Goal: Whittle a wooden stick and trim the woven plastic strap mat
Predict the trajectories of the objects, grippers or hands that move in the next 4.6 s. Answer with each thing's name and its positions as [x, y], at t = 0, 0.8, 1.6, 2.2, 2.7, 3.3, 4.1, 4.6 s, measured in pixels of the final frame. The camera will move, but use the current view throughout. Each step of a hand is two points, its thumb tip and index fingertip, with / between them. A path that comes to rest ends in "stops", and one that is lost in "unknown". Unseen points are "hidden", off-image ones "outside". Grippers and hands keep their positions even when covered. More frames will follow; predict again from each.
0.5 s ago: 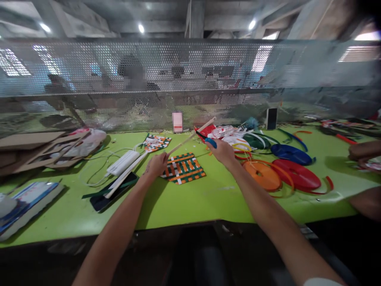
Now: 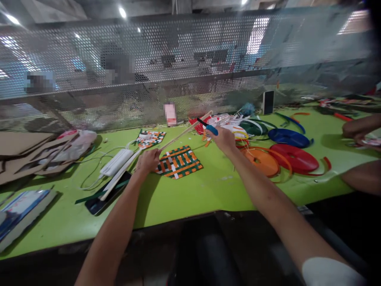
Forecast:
flat wooden stick: [185, 131] [184, 135] [179, 130] [179, 131] [180, 131] [183, 129] [178, 123] [177, 125]
blue-handled knife: [209, 127] [216, 127] [207, 126] [222, 122] [204, 129] [205, 129] [225, 124] [216, 120]
left hand: [161, 151]/[158, 157] [159, 151]/[156, 156] [154, 149]/[151, 152] [152, 149]/[149, 152] [154, 149]/[151, 152] [157, 149]/[154, 153] [151, 148]/[149, 152] [151, 148]/[149, 153]
right hand: [207, 131]/[214, 133] [212, 130]/[219, 133] [205, 130]/[211, 132] [219, 124]/[225, 129] [202, 133]/[208, 135] [204, 133]/[210, 135] [221, 126]/[227, 129] [213, 125]/[219, 129]

